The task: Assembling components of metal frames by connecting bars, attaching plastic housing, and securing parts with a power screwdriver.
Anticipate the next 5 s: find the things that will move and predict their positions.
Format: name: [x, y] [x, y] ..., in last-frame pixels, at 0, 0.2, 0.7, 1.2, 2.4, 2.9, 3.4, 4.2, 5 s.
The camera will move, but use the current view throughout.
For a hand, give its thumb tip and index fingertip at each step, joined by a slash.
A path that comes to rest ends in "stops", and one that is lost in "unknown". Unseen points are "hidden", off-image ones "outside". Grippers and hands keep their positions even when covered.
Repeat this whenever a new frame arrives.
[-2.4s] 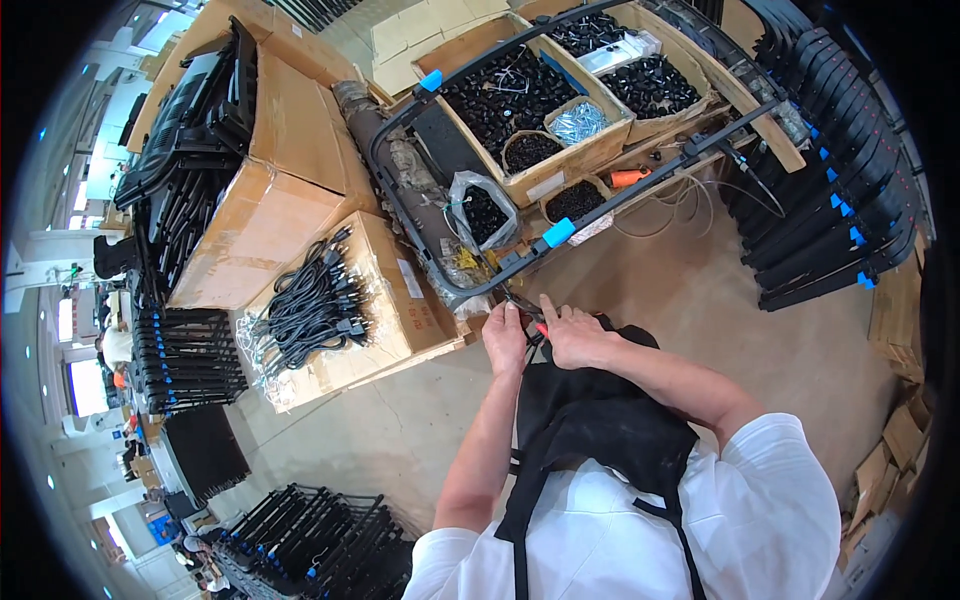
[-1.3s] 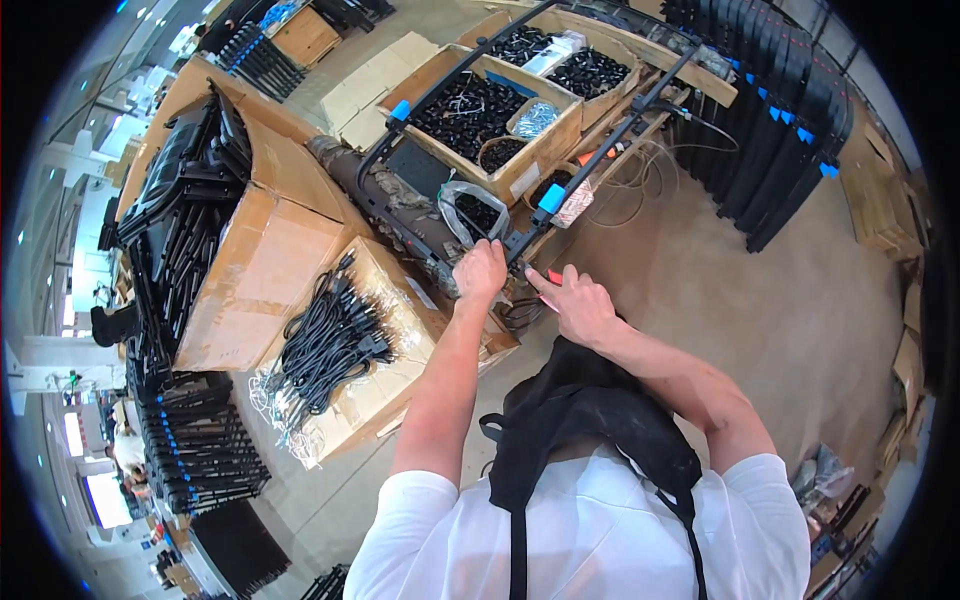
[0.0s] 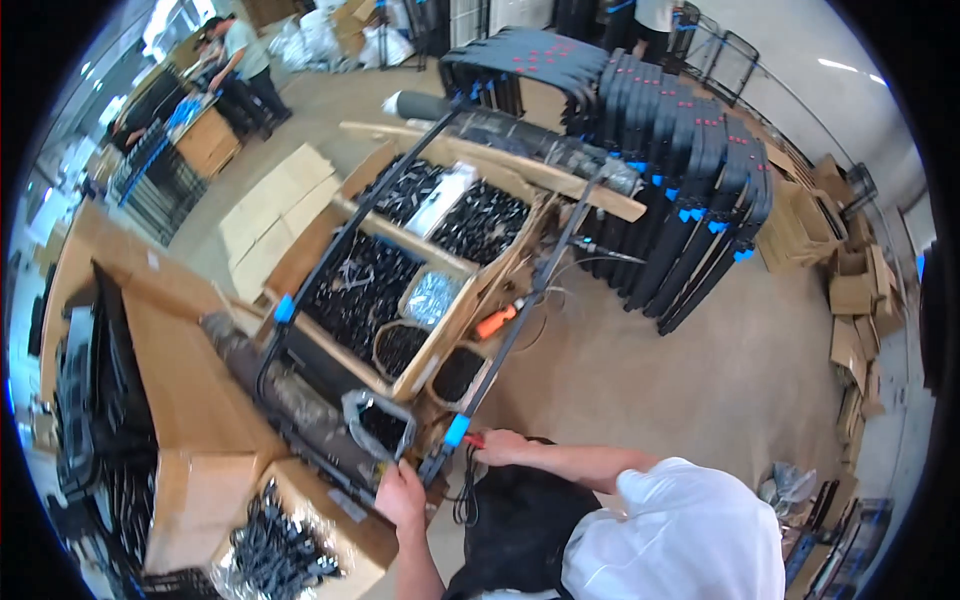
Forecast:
red-handled pliers: [474, 439] [471, 432] [465, 415] stops
black vented plastic housing: hidden hidden [70, 379] [84, 382] [325, 429] [359, 385] [347, 419] [326, 415] [326, 415]
left hand: [404, 461]/[404, 475] [407, 463]/[406, 478] [204, 500]/[194, 499] [108, 372]/[69, 378] [259, 473]/[212, 439] [331, 504]/[328, 491] [353, 467]/[353, 455] [468, 396]/[481, 368] [467, 375]/[467, 380]
right hand: [480, 453]/[488, 449] [464, 432]/[467, 429] [483, 415]/[484, 415] [550, 402]/[552, 403] [395, 417]/[398, 393] [366, 417]/[380, 406] [399, 425]/[402, 405] [537, 374]/[535, 377] [494, 330]/[498, 339]

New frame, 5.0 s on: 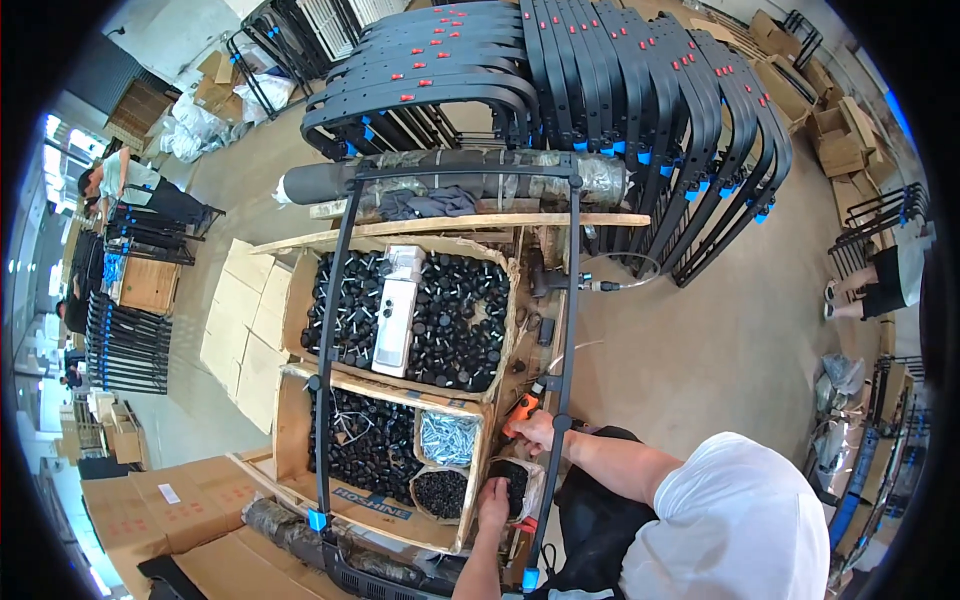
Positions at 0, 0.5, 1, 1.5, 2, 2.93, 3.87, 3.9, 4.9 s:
black vented plastic housing: [393, 583] [393, 583] [393, 583] [393, 583] [393, 583] [393, 583] [393, 583] [393, 583] [421, 582]
orange power screwdriver: [523, 411] [531, 399] [592, 438] [648, 568] [534, 578] outside outside outside outside
handful of small black screws: hidden [511, 492] [512, 487] [497, 501] [480, 519] [489, 556] [443, 596] [442, 596] hidden
left hand: [509, 472]/[510, 471] [503, 473]/[513, 475] [499, 470]/[508, 474] [483, 482]/[494, 481] [459, 514]/[464, 500] [460, 557]/[469, 552] [422, 596]/[425, 590] [423, 596]/[425, 590] [438, 597]/[428, 591]
right hand: [519, 419]/[526, 428] [518, 403]/[524, 408] [564, 445]/[559, 430] [611, 533]/[601, 499] [523, 537]/[505, 501] [472, 575]/[436, 558] outside outside outside

